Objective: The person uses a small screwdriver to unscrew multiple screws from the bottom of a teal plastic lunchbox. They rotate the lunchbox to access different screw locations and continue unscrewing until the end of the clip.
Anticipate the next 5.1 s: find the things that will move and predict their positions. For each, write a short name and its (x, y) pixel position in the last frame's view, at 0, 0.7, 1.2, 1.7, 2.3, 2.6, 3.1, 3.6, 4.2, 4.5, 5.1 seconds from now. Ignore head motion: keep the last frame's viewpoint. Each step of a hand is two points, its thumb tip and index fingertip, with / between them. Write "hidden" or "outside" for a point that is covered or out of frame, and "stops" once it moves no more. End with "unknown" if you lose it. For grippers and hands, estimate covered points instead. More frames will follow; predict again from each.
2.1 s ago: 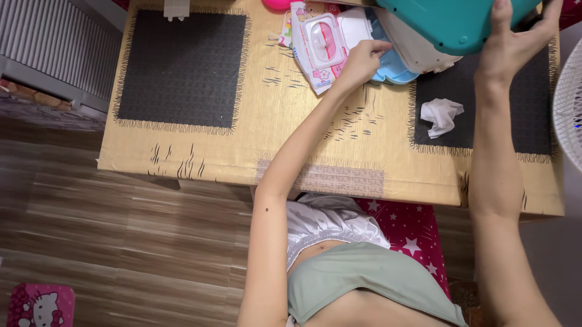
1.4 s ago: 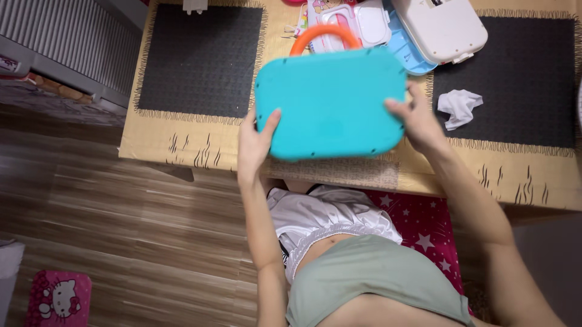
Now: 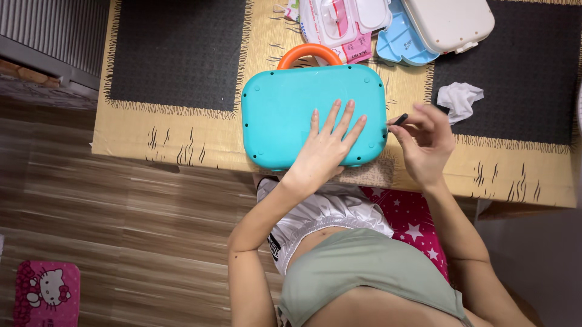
left hand: (336, 166)/(365, 116) (389, 134)/(402, 112) (391, 136)/(401, 128) (394, 137)/(391, 127) (396, 135)/(392, 124) (395, 136)/(397, 126) (395, 136)/(390, 127) (389, 133)/(392, 127) (394, 133)/(384, 126) (390, 136)/(396, 126) (391, 132)/(383, 126)
right hand: (393, 127)/(408, 111) (401, 130)/(402, 116) (397, 127)/(403, 121) (409, 133)/(402, 124) (397, 128)/(403, 121) (399, 130)/(399, 123) (397, 127)/(401, 124) (405, 129)/(395, 125) (397, 127)/(400, 118) (398, 129)/(397, 119) (389, 126)/(399, 120)

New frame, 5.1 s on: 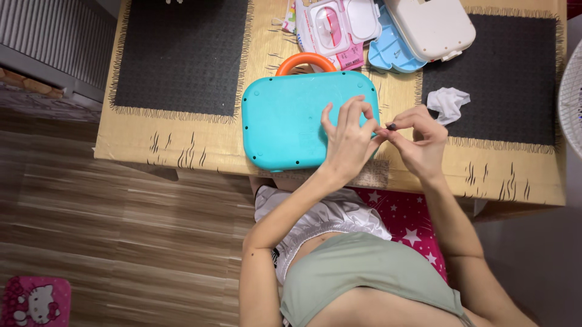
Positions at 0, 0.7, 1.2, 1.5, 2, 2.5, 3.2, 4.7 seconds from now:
teal plastic case with orange handle: (311, 121) (312, 119) (312, 121) (311, 125) (309, 131) (313, 131) (312, 134) (310, 135)
small black screwdriver: (389, 128) (388, 126) (386, 126) (388, 128) (391, 137) (392, 142) stops
left hand: (385, 138)/(377, 131) (383, 138)/(381, 133) (372, 136)/(376, 115) (378, 129)/(393, 105) (384, 146)/(405, 144) (385, 149)/(392, 142) (400, 152)/(388, 141) (385, 155)/(401, 143)
right hand: (383, 132)/(392, 126) (385, 134)/(384, 117) (382, 131)/(381, 122) (389, 133)/(384, 126) (395, 144)/(386, 141) (394, 148)/(379, 128) (392, 150)/(397, 127) (387, 152)/(384, 143)

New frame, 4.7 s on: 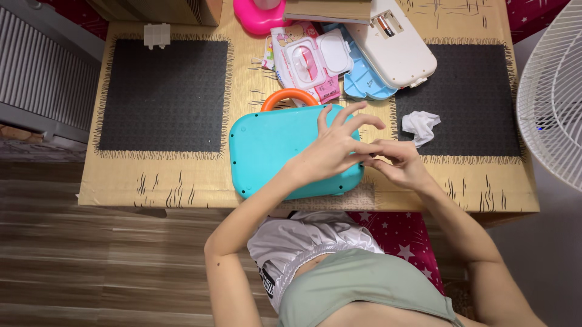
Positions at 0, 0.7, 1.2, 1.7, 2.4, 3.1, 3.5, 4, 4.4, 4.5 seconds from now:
left hand: (367, 165)/(380, 153) (381, 159)/(371, 152) (360, 149)/(350, 141) (356, 163)/(354, 149) (361, 161)/(358, 157) (364, 161)/(362, 157) (363, 164)/(363, 156) (367, 163)/(365, 158) (364, 161)/(361, 155) (364, 161)/(358, 155)
right hand: (369, 164)/(365, 156) (374, 160)/(372, 151) (373, 162)/(368, 154) (379, 158)/(360, 154) (370, 154)/(366, 147) (367, 153)/(366, 143) (368, 158)/(357, 147) (371, 157)/(370, 152) (374, 157)/(368, 148) (372, 156)/(372, 146)

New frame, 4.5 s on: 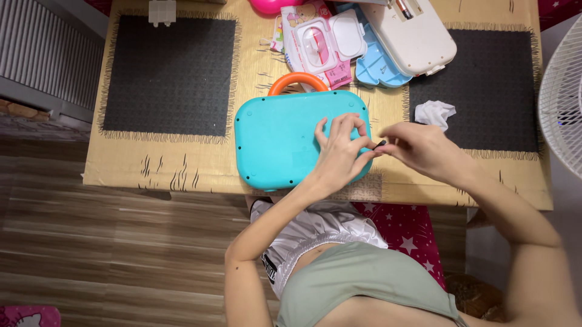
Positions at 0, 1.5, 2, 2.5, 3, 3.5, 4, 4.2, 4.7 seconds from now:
teal plastic case with orange handle: (304, 141) (304, 139) (304, 138) (306, 141) (311, 98) (322, 118) (309, 73) (297, 60) (317, 73)
small black screwdriver: (379, 144) (377, 147) (376, 150) (381, 105) (413, 59) (407, 65) hidden hidden hidden
left hand: (375, 156)/(369, 150) (373, 157)/(369, 149) (361, 164)/(361, 139) (265, 149)/(224, 129) (265, 102)/(248, 82) (285, 148)/(274, 132) (264, 114)/(212, 76) (241, 88)/(208, 51) (246, 79)/(246, 66)
right hand: (383, 152)/(384, 141) (385, 155)/(395, 146) (408, 155)/(376, 145) (395, 103)/(386, 109) (426, 70)/(407, 63) (418, 75)/(398, 74) (422, 74)/(422, 63) (421, 65)/(393, 59) (404, 77)/(379, 72)

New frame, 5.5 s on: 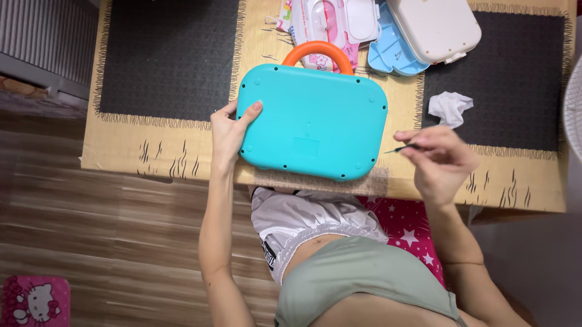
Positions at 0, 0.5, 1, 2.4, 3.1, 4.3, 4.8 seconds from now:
small black screwdriver: (404, 147) (393, 153) (379, 151) (384, 148) stops
left hand: (260, 105)/(258, 99) (270, 103)/(252, 82) (371, 162)/(379, 145) (380, 160)/(381, 149) (377, 158)/(381, 148) (384, 159)/(368, 146) (376, 158)/(380, 141)
right hand: (405, 147)/(418, 141) (392, 155)/(404, 147) (380, 155)/(383, 142) (383, 154)/(391, 138) (388, 153)/(382, 138) (385, 149)/(399, 146) (386, 152)/(392, 139)

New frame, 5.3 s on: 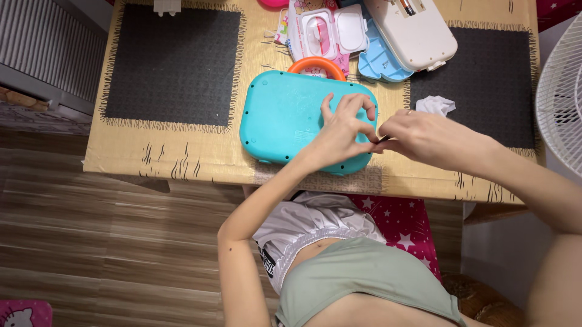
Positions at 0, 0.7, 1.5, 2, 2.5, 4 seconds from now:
small black screwdriver: (380, 141) (376, 143) (378, 145) (378, 145) (381, 147) (398, 126)
left hand: (376, 153)/(369, 147) (374, 153)/(374, 147) (371, 157)/(372, 147) (372, 156)/(378, 135) (381, 157)/(373, 151) (370, 172)/(369, 130)
right hand: (391, 152)/(388, 141) (396, 153)/(379, 144) (391, 152)/(382, 139) (386, 147)/(382, 143) (387, 151)/(388, 143) (414, 125)/(416, 115)

